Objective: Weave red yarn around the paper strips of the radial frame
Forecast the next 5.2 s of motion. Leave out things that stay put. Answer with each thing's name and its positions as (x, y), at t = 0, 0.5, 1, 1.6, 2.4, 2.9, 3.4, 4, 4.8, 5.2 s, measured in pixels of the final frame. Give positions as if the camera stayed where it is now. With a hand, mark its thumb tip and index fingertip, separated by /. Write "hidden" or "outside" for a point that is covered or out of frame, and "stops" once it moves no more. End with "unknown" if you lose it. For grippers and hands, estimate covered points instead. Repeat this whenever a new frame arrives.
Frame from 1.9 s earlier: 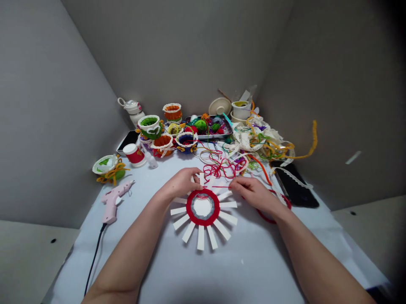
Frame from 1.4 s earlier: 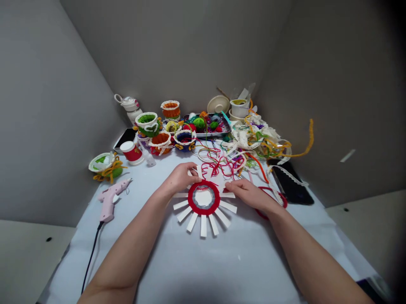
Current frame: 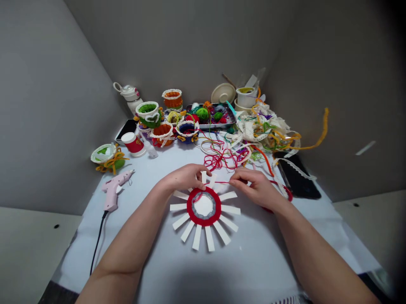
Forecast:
white radial paper frame with red woven ring: (204, 206) (209, 193) (208, 211) (207, 210) (210, 199) (206, 216) (207, 206) (207, 210) (211, 203) (205, 212)
left hand: (205, 189)/(210, 178) (206, 177)/(205, 170) (208, 196)/(216, 177) (206, 192)/(213, 180) (202, 187)/(203, 178) (207, 201)/(218, 182) (206, 188)/(213, 176) (208, 190)/(214, 181) (205, 188)/(207, 175) (210, 193)/(218, 180)
right hand: (230, 180)/(233, 187) (225, 177)/(232, 190) (221, 190)/(230, 202) (231, 179)/(236, 187) (224, 185)/(240, 192) (218, 196)/(234, 205) (229, 177)/(235, 189) (228, 179)/(233, 186) (225, 188)/(238, 195) (226, 186)/(233, 196)

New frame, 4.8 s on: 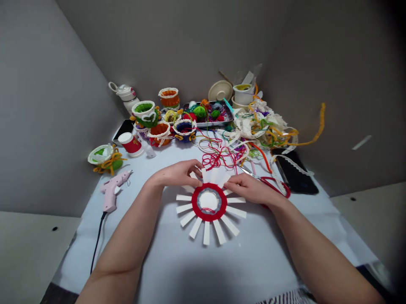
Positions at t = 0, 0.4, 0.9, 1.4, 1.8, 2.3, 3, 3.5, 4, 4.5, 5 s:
white radial paper frame with red woven ring: (209, 201) (204, 210) (204, 198) (208, 193) (208, 206) (206, 203) (205, 190) (207, 195) (205, 207) (202, 197) (201, 188)
left hand: (203, 186)/(205, 173) (208, 191)/(216, 178) (202, 181)/(206, 171) (202, 177)/(201, 169) (211, 193)/(215, 175) (204, 184)/(209, 173) (201, 175)/(200, 169) (201, 179)/(202, 166) (206, 188)/(214, 176) (200, 179)/(203, 169) (197, 172)/(196, 166)
right hand: (223, 186)/(237, 193) (224, 184)/(231, 194) (230, 176)/(235, 186) (223, 179)/(236, 189) (220, 190)/(232, 199) (231, 177)/(236, 185) (231, 172)/(239, 187) (224, 184)/(234, 193) (223, 191)/(232, 200) (230, 181)/(231, 186) (225, 184)/(223, 190)

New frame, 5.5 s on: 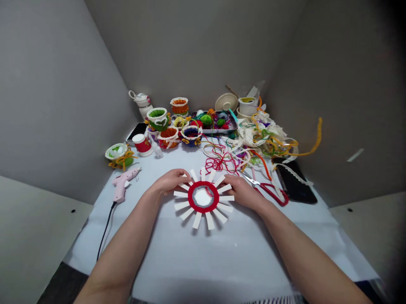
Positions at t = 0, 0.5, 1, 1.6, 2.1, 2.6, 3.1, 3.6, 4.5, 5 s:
white radial paper frame with red woven ring: (204, 197) (203, 198) (203, 198) (207, 200) (214, 195) (211, 203) (211, 205) (210, 198) (214, 190) (211, 205)
left hand: (196, 180)/(190, 179) (188, 174)/(190, 173) (202, 171)/(207, 171) (208, 184)/(206, 183) (212, 179)/(209, 180) (215, 185)/(213, 185) (211, 188)/(215, 187) (210, 183)/(211, 181) (211, 176)/(209, 173) (215, 190)/(220, 182)
right hand: (227, 192)/(216, 189) (225, 193)/(215, 191) (225, 194)/(216, 192) (229, 191)/(219, 191) (234, 173)/(233, 185) (223, 186)/(225, 193) (228, 176)/(235, 187) (233, 172)/(231, 174) (227, 173)/(234, 185) (223, 184)/(231, 193)

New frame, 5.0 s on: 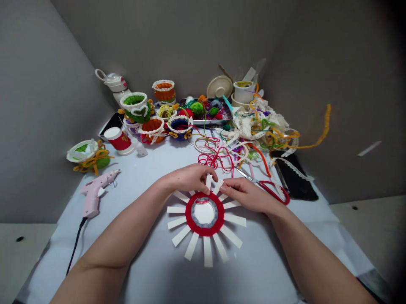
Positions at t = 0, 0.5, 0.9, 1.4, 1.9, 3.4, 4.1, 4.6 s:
white radial paper frame with red woven ring: (205, 213) (202, 212) (204, 193) (205, 211) (205, 214) (206, 211) (201, 202) (206, 190)
left hand: (209, 194)/(215, 183) (205, 193)/(213, 182) (203, 176)/(203, 171) (206, 191)/(207, 177) (209, 195)/(218, 178) (208, 196)/(217, 179) (203, 185)/(208, 175) (206, 175)/(200, 167)
right hand: (219, 188)/(228, 198) (226, 177)/(233, 187) (226, 176)/(234, 190) (219, 191)/(234, 202) (218, 193)/(229, 203) (218, 192)/(225, 203) (230, 178)/(235, 187) (230, 173)/(230, 186)

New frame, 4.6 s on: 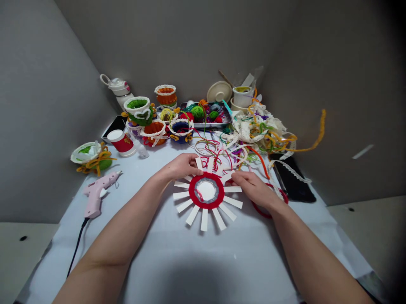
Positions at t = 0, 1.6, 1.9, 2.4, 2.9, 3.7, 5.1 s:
white radial paper frame with red woven ring: (206, 191) (207, 191) (206, 195) (206, 210) (203, 200) (206, 184) (211, 202)
left hand: (206, 176)/(200, 168) (207, 174)/(199, 169) (205, 178)/(202, 170) (210, 193)/(215, 178) (203, 182)/(206, 174) (202, 168)/(201, 161) (208, 181)/(210, 161)

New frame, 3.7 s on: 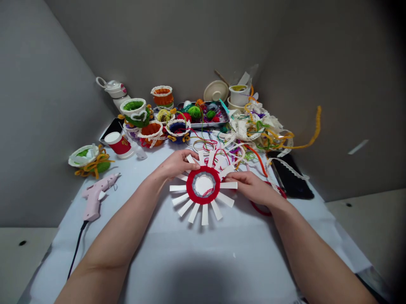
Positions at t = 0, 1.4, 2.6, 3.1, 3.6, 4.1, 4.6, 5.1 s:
white radial paper frame with red woven ring: (204, 184) (210, 202) (205, 191) (207, 196) (206, 212) (203, 202) (206, 189) (206, 212)
left hand: (200, 168)/(199, 161) (206, 180)/(207, 161) (202, 176)/(203, 163) (203, 178)/(204, 162) (208, 196)/(221, 176) (202, 185)/(210, 170) (203, 175)/(202, 164) (210, 199)/(218, 171)
right hand: (224, 181)/(226, 191) (221, 179)/(224, 189) (233, 170)/(234, 184) (222, 183)/(240, 191) (220, 193)/(234, 202) (229, 177)/(236, 186) (222, 181)/(235, 192) (220, 197)/(237, 204)

